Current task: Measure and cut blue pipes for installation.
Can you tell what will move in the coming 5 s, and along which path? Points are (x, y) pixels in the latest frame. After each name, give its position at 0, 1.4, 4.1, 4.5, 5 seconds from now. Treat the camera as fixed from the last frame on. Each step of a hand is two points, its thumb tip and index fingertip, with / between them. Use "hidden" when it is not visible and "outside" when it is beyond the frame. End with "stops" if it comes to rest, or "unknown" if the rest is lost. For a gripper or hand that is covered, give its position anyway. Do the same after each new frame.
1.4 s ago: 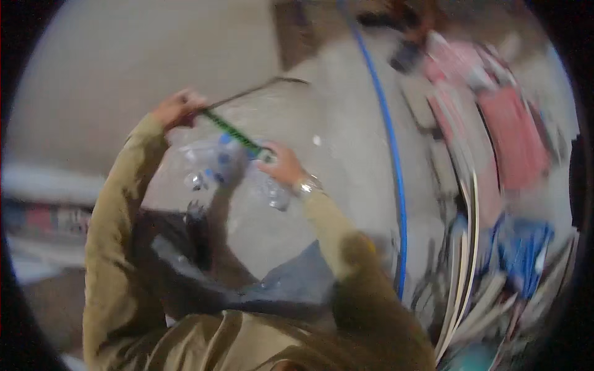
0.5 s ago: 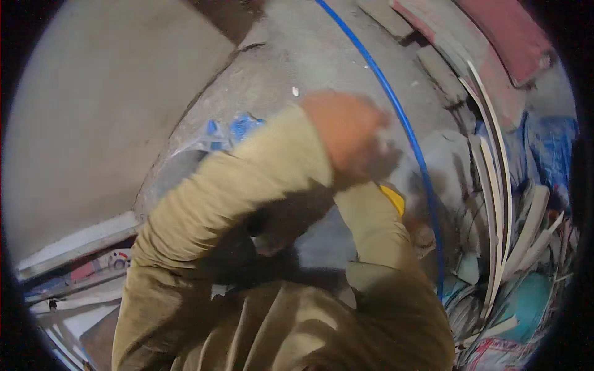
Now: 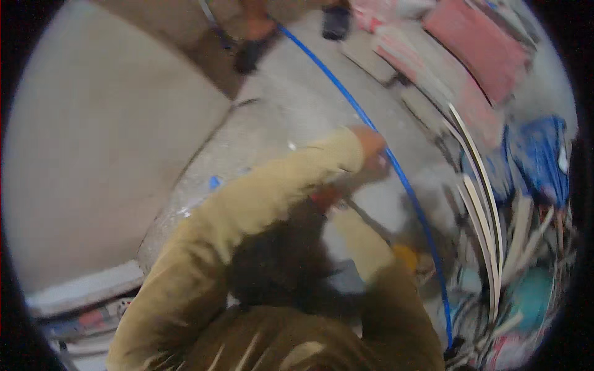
long blue pipe: (376, 134) (367, 129) (368, 152) (391, 190) (393, 186)
small hacksaw with red handle: (322, 198) (388, 181) (429, 239) (428, 245) (414, 276)
left hand: (378, 168)/(375, 155) (359, 93)/(356, 95) (405, 185)/(406, 178) (415, 246)/(420, 244) (416, 247)/(421, 244)
right hand: (298, 199)/(303, 192) (380, 201)/(387, 187) (422, 245)/(429, 239) (418, 260)/(431, 257) (392, 292)/(410, 287)

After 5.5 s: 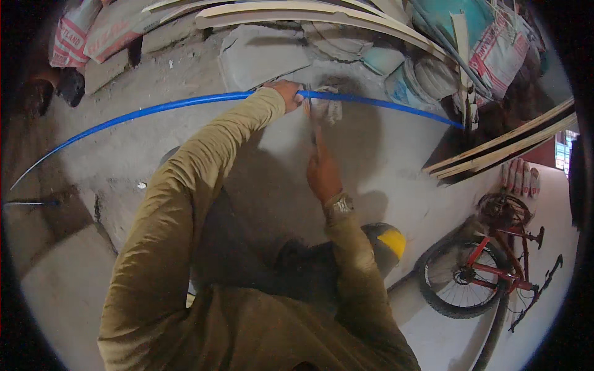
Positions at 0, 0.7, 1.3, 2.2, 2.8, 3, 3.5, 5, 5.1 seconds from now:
long blue pipe: (204, 99) (197, 100) (218, 101) (206, 100) (213, 94) (225, 96) (244, 93) (238, 97) (243, 94)
small hacksaw with red handle: (313, 125) (294, 104) (339, 114) (317, 94) (345, 109) (375, 120) (403, 116) (381, 115) (385, 108)
left hand: (299, 98)/(295, 94) (300, 100)/(296, 93) (301, 104)/(298, 98) (301, 105)/(299, 95) (315, 101)/(314, 89) (331, 103)/(332, 90) (334, 106)/(333, 94) stops
right hand: (314, 154)/(319, 125) (315, 149)/(321, 115) (318, 149)/(317, 124) (314, 149)/(319, 117) (326, 143)/(329, 110) (342, 145)/(349, 114) (348, 149)/(354, 121) (346, 154)/(350, 131) (348, 149)/(349, 129)

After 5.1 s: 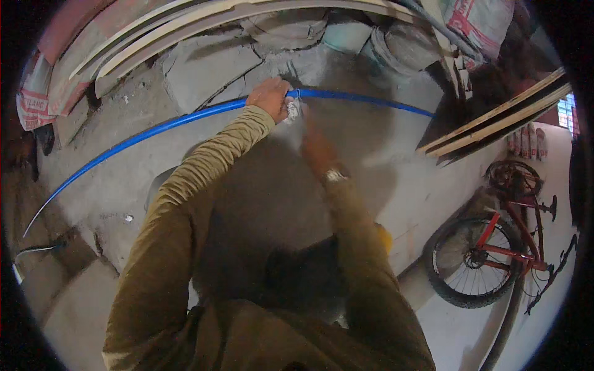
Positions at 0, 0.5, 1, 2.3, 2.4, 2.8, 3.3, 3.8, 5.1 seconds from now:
long blue pipe: (190, 117) (156, 130) (165, 129) (134, 105) (136, 102) (127, 149) (145, 142) (102, 193) (108, 336)
green tape measure: hidden hidden hidden hidden hidden hidden (101, 190) (215, 111) (170, 324)
small hacksaw with red handle: (303, 111) (303, 145) (344, 139) hidden hidden hidden (270, 225) (270, 225) hidden
left hand: (288, 101)/(287, 92) (285, 99)/(283, 89) (290, 101)/(302, 91) (193, 333)/(195, 333) (205, 327)/(207, 328) (158, 226)/(151, 210) (89, 192)/(100, 182) (212, 85)/(225, 88) (212, 361)/(209, 361)
right hand: (313, 146)/(311, 123) (314, 169)/(313, 146) (346, 148)/(351, 133) (325, 47)/(333, 43) (320, 61)/(321, 53) (299, 87)/(300, 76) (322, 90)/(323, 80) (256, 113)/(258, 96) (109, 225)/(103, 230)

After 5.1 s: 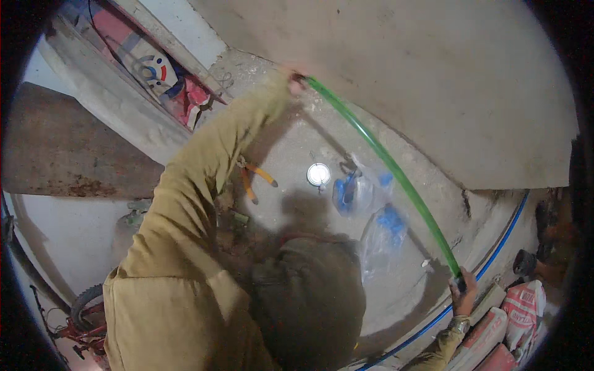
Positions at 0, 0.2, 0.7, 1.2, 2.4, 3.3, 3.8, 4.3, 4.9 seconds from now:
green tape measure: (394, 169) (392, 160) (369, 137) (356, 125) (346, 119) (359, 129) (354, 119) (354, 121) (384, 154)
left hand: (320, 83)/(323, 76) (319, 103)/(319, 98) (288, 78)/(289, 84) (336, 107)/(336, 111) (324, 99)/(325, 103) (342, 114)/(344, 119) (340, 108)/(341, 112) (333, 104)/(334, 108) (334, 109)/(331, 111)
right hand: (451, 285)/(460, 273) (459, 269)/(467, 258) (468, 247)/(473, 235) (451, 219)/(448, 207) (447, 212)/(449, 196) (452, 223)/(455, 210) (453, 211)/(453, 200) (455, 218)/(456, 206) (481, 270)/(486, 263)

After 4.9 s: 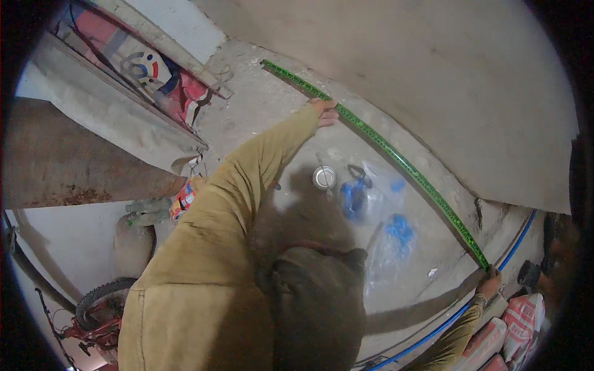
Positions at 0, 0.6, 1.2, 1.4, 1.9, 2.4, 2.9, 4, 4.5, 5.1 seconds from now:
green tape measure: (390, 150) (406, 158) (426, 170) (434, 179) (436, 180) (435, 174) (441, 178) (429, 175) (425, 172) (423, 169)
left hand: (333, 101)/(330, 104) (324, 99)/(322, 103) (317, 93)/(320, 96) (306, 80)/(309, 83) (308, 78)/(308, 82) (308, 78)/(309, 80) (312, 74)/(311, 79) (307, 80)/(307, 82) (307, 75)/(306, 80) (309, 73)/(309, 78)
right hand: (488, 271)/(493, 264) (498, 299)/(505, 288) (490, 305)/(493, 298) (490, 289)/(492, 286) (479, 271)/(481, 268) (466, 268)/(471, 269) (467, 266)/(472, 268) (486, 250)/(487, 241) (482, 245)/(484, 235) (481, 247)/(485, 237)

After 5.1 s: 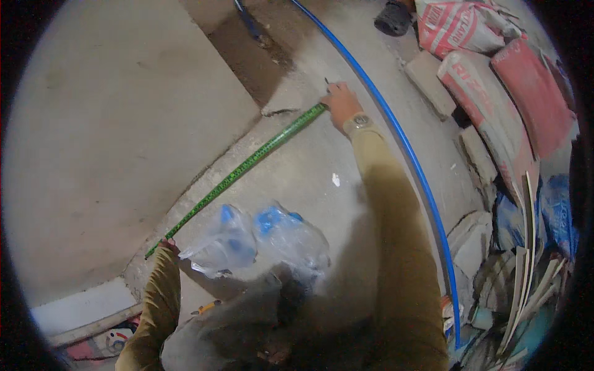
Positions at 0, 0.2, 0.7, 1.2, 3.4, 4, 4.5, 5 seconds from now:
green tape measure: (243, 168) (243, 167) (240, 172) (220, 188) (260, 153) (268, 146) (278, 139) (282, 139)
left hand: (160, 234)/(164, 235) (163, 235)/(166, 237) (165, 231)/(168, 234) (158, 256)/(162, 257) (306, 99)/(310, 91) (312, 97)/(313, 84) (306, 100)/(307, 87) (312, 103)/(314, 90)
right hand: (334, 107)/(323, 101) (329, 110)/(321, 101) (325, 112)/(321, 101) (318, 104)/(313, 93) (324, 109)/(319, 101) (325, 110)/(321, 103) (321, 107)/(318, 103) (327, 112)/(323, 103)

